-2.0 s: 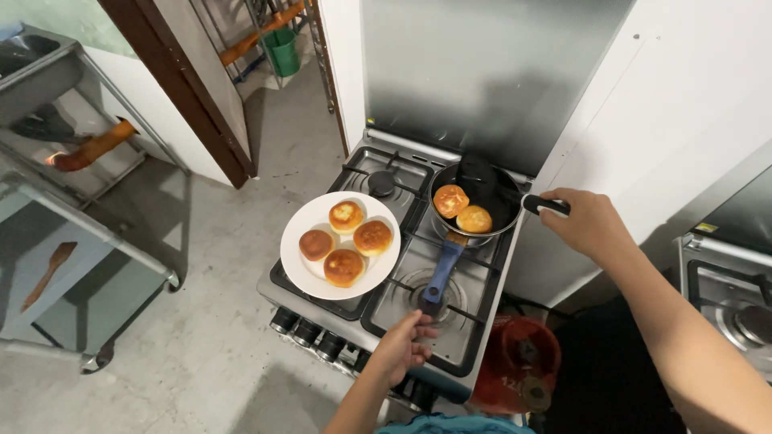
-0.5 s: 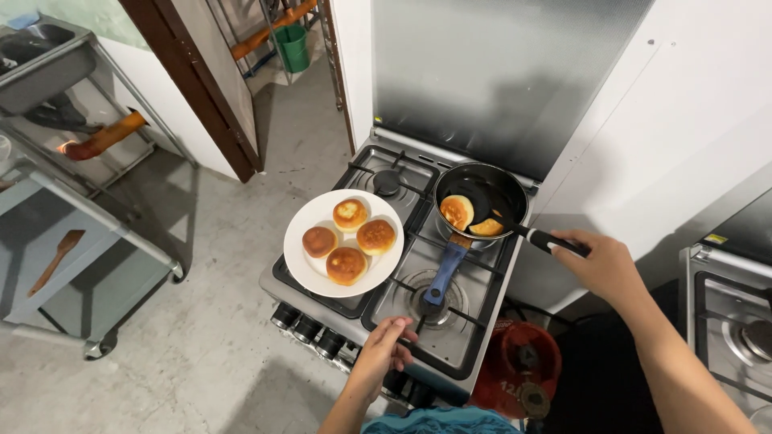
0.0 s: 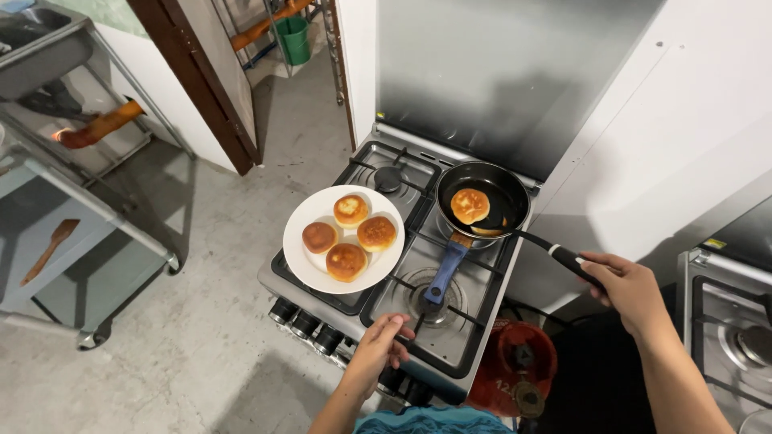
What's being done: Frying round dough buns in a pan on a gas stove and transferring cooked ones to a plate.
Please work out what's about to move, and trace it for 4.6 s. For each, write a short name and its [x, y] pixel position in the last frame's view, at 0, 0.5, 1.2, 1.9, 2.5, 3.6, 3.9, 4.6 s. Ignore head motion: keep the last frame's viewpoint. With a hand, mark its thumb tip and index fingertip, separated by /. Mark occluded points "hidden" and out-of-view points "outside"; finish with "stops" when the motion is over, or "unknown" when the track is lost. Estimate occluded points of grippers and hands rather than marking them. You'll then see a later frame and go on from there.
black slotted spatula: [531, 239] [443, 233] [427, 227] [558, 214] [540, 225] [539, 233] [518, 218] [375, 195]
frying pan with blue handle: [482, 203] [482, 203] [482, 203] [482, 205] [482, 206] [482, 204] [483, 203] [467, 205]
mottled golden fried bun: [469, 205] [383, 208] [337, 229] stops
small yellow fried bun: [487, 230] [487, 230] [487, 230] [487, 230] [458, 209] [468, 198] [435, 186] [317, 192]
left hand: [396, 321]/[408, 321] [352, 321]/[365, 320] [323, 323]/[338, 321] [447, 310]/[436, 277] [422, 296]/[416, 272] [421, 297]/[412, 272] [411, 307]/[401, 284] [267, 216]/[264, 204]
right hand: [585, 266]/[580, 258] [508, 255]/[502, 246] [475, 262]/[478, 243] [609, 233]/[614, 220] [589, 242]/[586, 233] [590, 254]/[584, 250] [572, 233]/[565, 232] [427, 193]/[425, 191]

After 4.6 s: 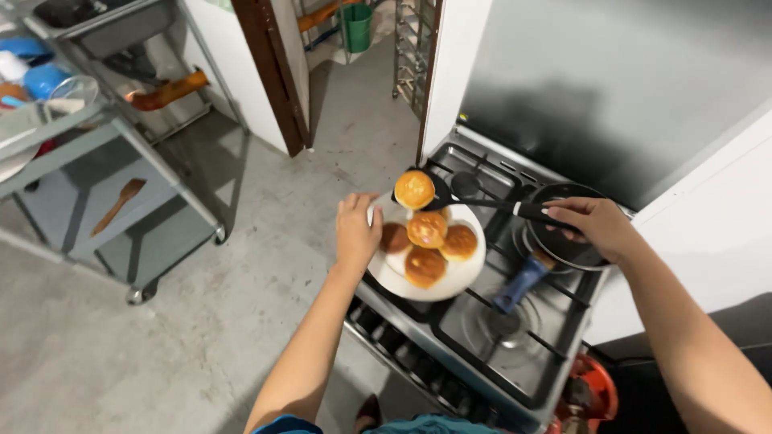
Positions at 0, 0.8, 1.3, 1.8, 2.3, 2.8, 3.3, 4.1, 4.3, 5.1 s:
black slotted spatula: [489, 204] [449, 173] [446, 148] [542, 190] [651, 267] [655, 257] [580, 248] [441, 243] [453, 250] [340, 123]
white plate of fried buns: [425, 245] [425, 245] [425, 245] [425, 245] [425, 249] [425, 254] [358, 241] [245, 194] [244, 188] [208, 152]
mottled golden fried bun: [426, 229] [426, 229] [426, 229] [426, 229] [429, 236] [432, 240] [360, 222] [239, 173] [238, 169] [208, 133]
small yellow fried bun: [414, 189] [397, 211] [394, 212] [394, 212] [398, 215] [399, 217] [329, 202] [213, 164] [212, 160] [193, 116]
left hand: [377, 210]/[375, 198] [373, 210]/[373, 201] [359, 208]/[359, 202] [351, 278]/[353, 275] [372, 265]/[377, 263] [377, 264]/[382, 257] [303, 257]/[313, 253] [197, 218]/[209, 212] [197, 217]/[208, 213] [163, 158]/[180, 160]
right hand: [554, 211]/[546, 208] [504, 162]/[499, 156] [505, 156]/[499, 139] [622, 242]/[623, 232] [700, 354]/[687, 344] [714, 354]/[695, 343] [590, 323]/[605, 315] [432, 301]/[445, 294] [433, 293]/[446, 283] [268, 177]/[270, 177]

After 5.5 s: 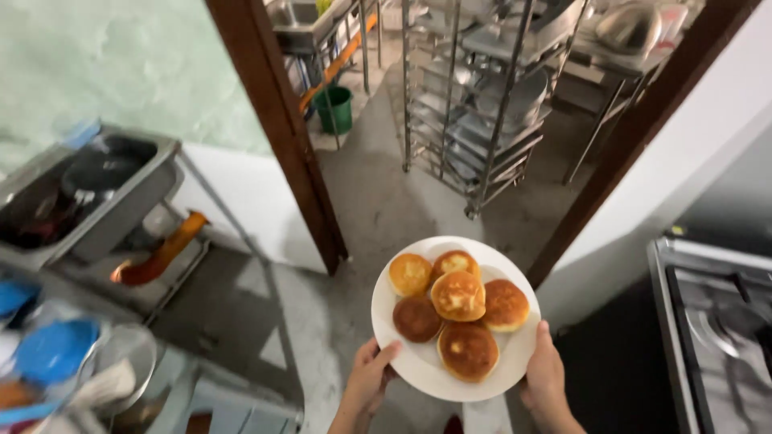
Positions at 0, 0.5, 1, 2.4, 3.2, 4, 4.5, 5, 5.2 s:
black slotted spatula: [742, 319] [742, 319] [742, 319] outside outside outside hidden hidden hidden
white plate of fried buns: [456, 317] [451, 242] [489, 287] [730, 431] outside outside outside outside outside
mottled golden fried bun: [458, 295] [456, 223] [506, 274] outside outside outside outside hidden hidden
small yellow fried bun: [410, 274] [415, 202] [489, 231] [755, 368] outside outside outside hidden hidden
left hand: [395, 341]/[402, 331] [399, 267]/[406, 261] [433, 272]/[442, 272] [648, 377]/[654, 380] [710, 404]/[711, 407] unknown
right hand: [542, 325]/[516, 319] [527, 253]/[506, 249] [554, 357]/[539, 339] outside outside outside outside unknown

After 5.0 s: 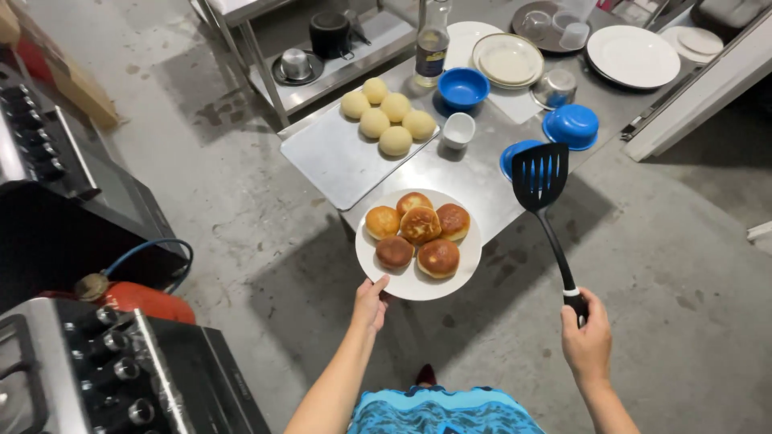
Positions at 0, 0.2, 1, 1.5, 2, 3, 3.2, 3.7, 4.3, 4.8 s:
black slotted spatula: [552, 239] [564, 232] [544, 188] [535, 213] [518, 210] [547, 276] stops
white plate of fried buns: [417, 244] [426, 215] [479, 186] [479, 186] [478, 192] [490, 231] stops
mottled golden fried bun: [420, 224] [434, 192] [477, 153] stops
small yellow fried bun: [382, 222] [402, 185] [442, 151] stops
left hand: [384, 276]/[387, 270] [394, 242]/[396, 239] [420, 172]/[416, 177] [480, 152]/[481, 137] [470, 146]/[464, 144] [345, 51]/[348, 58] [342, 55]/[345, 60] [342, 60]/[345, 68] [369, 65]/[367, 76] [382, 55]/[380, 66]
right hand: [567, 306]/[578, 291] [569, 295]/[582, 282] [533, 231]/[549, 225] [526, 250]/[543, 241] [504, 232]/[522, 223] [463, 114]/[483, 111] [432, 99]/[453, 94] [406, 142]/[429, 145] [351, 136]/[378, 153] [367, 110]/[397, 137]

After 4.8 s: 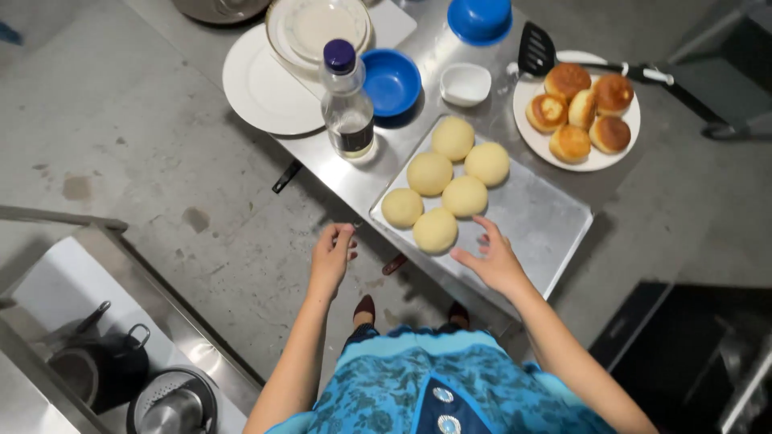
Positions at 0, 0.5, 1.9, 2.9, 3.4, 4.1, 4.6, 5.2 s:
raw dough ball: [434, 230] [419, 215] [457, 235] outside outside outside outside hidden
left hand: [347, 230]/[352, 233] [320, 219]/[327, 224] [427, 227]/[441, 238] outside outside outside/[744, 414] [728, 396]/[700, 406] [710, 388]/[689, 394]
right hand: [455, 254]/[479, 218] [407, 230]/[440, 198] [437, 249]/[463, 221] outside outside outside outside outside

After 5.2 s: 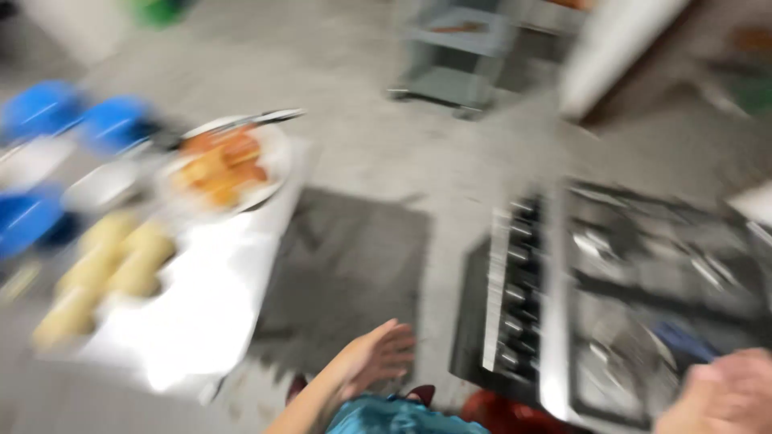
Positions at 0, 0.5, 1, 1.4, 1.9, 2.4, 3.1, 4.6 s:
raw dough ball: [60, 328] [60, 328] [62, 341] [85, 335] [92, 339] [80, 332] [115, 315] outside
left hand: [390, 322]/[409, 330] [164, 360]/[192, 354] [30, 386]/[58, 369] [38, 408]/[70, 387] [53, 395]/[87, 376] [60, 378]/[93, 361] [110, 332]/[145, 318] [467, 334]/[477, 350]
right hand: [664, 382]/[701, 374] [234, 319]/[239, 278] [72, 363]/[38, 324] [105, 352]/[57, 333] [114, 357]/[68, 341] [101, 346]/[59, 336] [121, 353]/[81, 311] outside

